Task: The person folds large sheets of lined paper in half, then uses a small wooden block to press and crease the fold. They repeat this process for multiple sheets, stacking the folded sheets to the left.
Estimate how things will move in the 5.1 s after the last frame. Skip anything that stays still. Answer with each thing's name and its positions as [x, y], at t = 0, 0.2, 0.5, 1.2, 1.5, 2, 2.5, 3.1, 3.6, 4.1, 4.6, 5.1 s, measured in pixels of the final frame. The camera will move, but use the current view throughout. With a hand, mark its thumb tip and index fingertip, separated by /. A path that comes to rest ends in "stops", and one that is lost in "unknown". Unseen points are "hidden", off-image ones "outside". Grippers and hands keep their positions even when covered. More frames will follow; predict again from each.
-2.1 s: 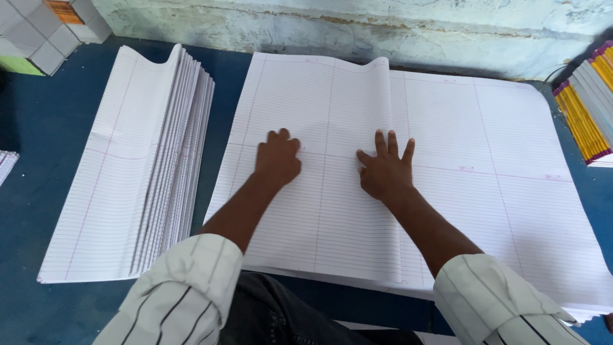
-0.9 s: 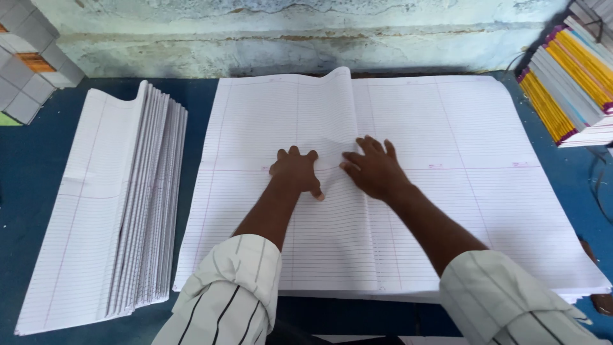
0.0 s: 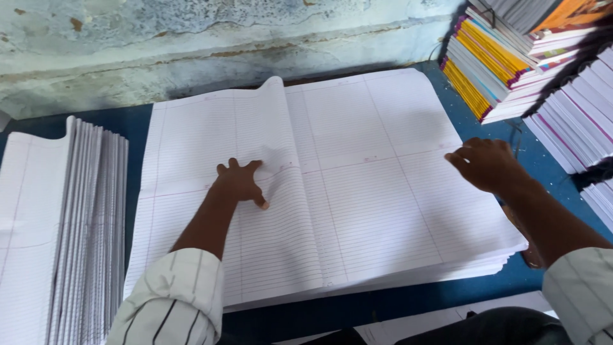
small brown wooden block: [526, 243] [526, 243] [526, 243] [521, 237] [520, 236] [523, 165] [425, 135] [312, 155] [291, 185] [297, 183] [296, 161] [293, 141]
right hand: [450, 161]/[453, 160] [492, 169]/[492, 167] [522, 194]/[531, 190] [512, 236]/[527, 225] [510, 234]/[520, 227] [520, 169]/[528, 161] [434, 138]/[422, 122] [317, 158]/[312, 141] [300, 187]/[287, 174] [307, 186]/[298, 171] [305, 167]/[299, 152] [302, 148]/[298, 134]

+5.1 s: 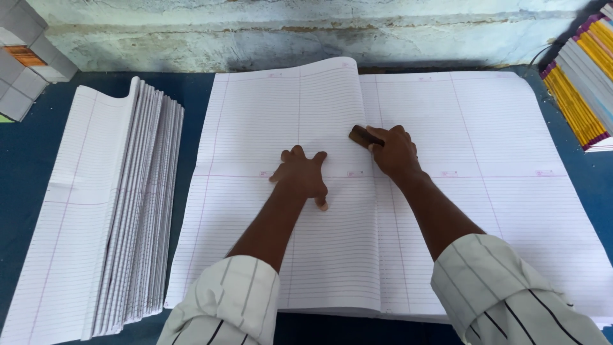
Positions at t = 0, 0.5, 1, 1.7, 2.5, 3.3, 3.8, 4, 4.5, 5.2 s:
small brown wooden block: [374, 143] [373, 120] [372, 104] [366, 83] [370, 91] [370, 124] [373, 142] [373, 152] [374, 168] [379, 197]
left hand: [323, 211]/[321, 156] [324, 209]/[321, 155] [323, 210]/[321, 155] [320, 213]/[319, 155] [321, 213]/[320, 156] [322, 212]/[320, 157] [322, 211]/[317, 158] [321, 211]/[309, 161] [324, 214]/[308, 171] [321, 229]/[310, 173]
right hand: [371, 148]/[369, 130] [370, 125]/[370, 109] [368, 109]/[370, 92] [362, 87]/[366, 72] [366, 95]/[370, 80] [366, 128]/[367, 110] [368, 148]/[368, 129] [367, 157]/[367, 138] [370, 174]/[368, 154] [377, 203]/[372, 182]

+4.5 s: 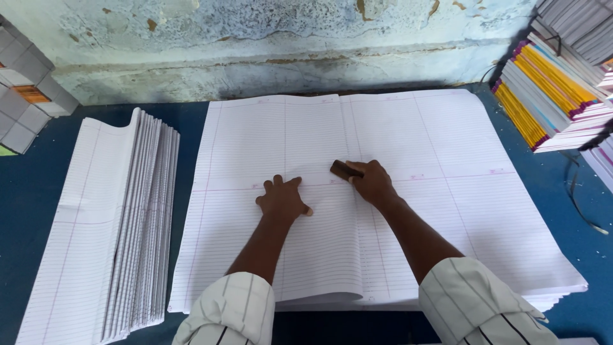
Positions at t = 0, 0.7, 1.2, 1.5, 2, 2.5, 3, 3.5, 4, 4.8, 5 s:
small brown wooden block: [354, 175] [360, 200] [360, 218] [366, 234] [366, 252] [366, 261] [370, 277] [377, 288] [395, 239] [461, 221] [463, 220]
left hand: [312, 218]/[297, 181] [310, 231]/[298, 183] [307, 230]/[295, 183] [310, 230]/[298, 183] [312, 230]/[299, 202] [310, 224]/[298, 209] stops
right hand: [351, 180]/[348, 164] [357, 204]/[352, 187] [357, 222]/[351, 204] [363, 238]/[352, 220] [367, 257]/[352, 241] [370, 266]/[354, 251] [375, 278]/[359, 268] [381, 290]/[364, 279] [392, 234]/[389, 213] [462, 217]/[470, 201] [466, 218]/[473, 201]

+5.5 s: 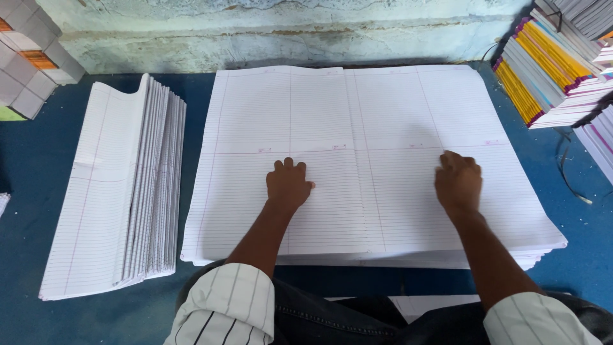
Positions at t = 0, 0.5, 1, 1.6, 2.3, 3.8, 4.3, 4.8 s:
large folded sheet of lined paper: [289, 152] [290, 150] [287, 150] [296, 150] [352, 153] [356, 157] [342, 156] [329, 154]
left hand: [314, 185]/[298, 176] [306, 171]/[292, 161] [285, 158]/[272, 155] [251, 165]/[239, 163] [266, 174]/[262, 173] [282, 172]/[282, 167] [282, 172]/[282, 167] [291, 169]/[282, 165]
right hand: [439, 167]/[444, 153] [364, 162]/[373, 152] [345, 154]/[350, 158] [358, 148]/[359, 151] [415, 146]/[418, 146] [367, 161]/[383, 141] [356, 163]/[359, 146] [336, 167]/[338, 151]

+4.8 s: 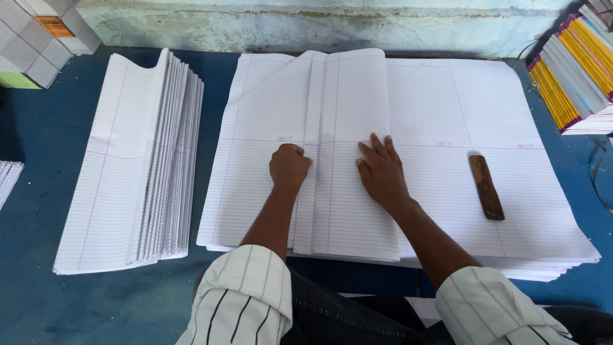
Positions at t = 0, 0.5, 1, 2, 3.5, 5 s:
left hand: [310, 160]/[301, 156] [317, 162]/[301, 158] [314, 163]/[300, 154] [306, 163]/[300, 154] [300, 157]/[300, 157] [327, 175]/[314, 153]
right hand: [359, 162]/[362, 145] [358, 154]/[355, 144] [364, 151]/[375, 131] [356, 157]/[365, 135] stops

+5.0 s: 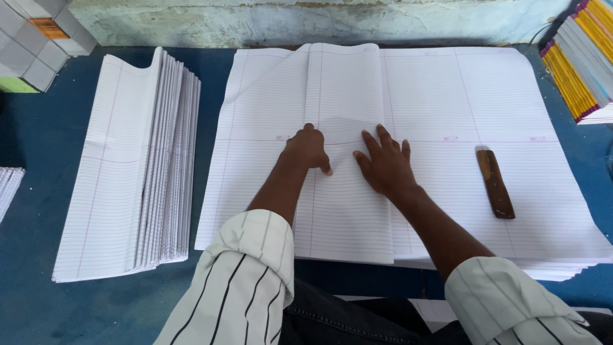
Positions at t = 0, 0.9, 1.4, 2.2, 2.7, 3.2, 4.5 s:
small brown wooden block: [495, 184] [494, 189] [479, 167] [373, 149] [379, 157] [379, 149] [380, 106]
left hand: [328, 175]/[315, 152] [325, 176]/[329, 135] stops
right hand: [358, 154]/[368, 132] [472, 163]/[494, 159] [471, 164]/[480, 162] [371, 154]/[363, 137] [378, 163]/[372, 145] [378, 157]/[375, 137] [378, 115]/[379, 99]

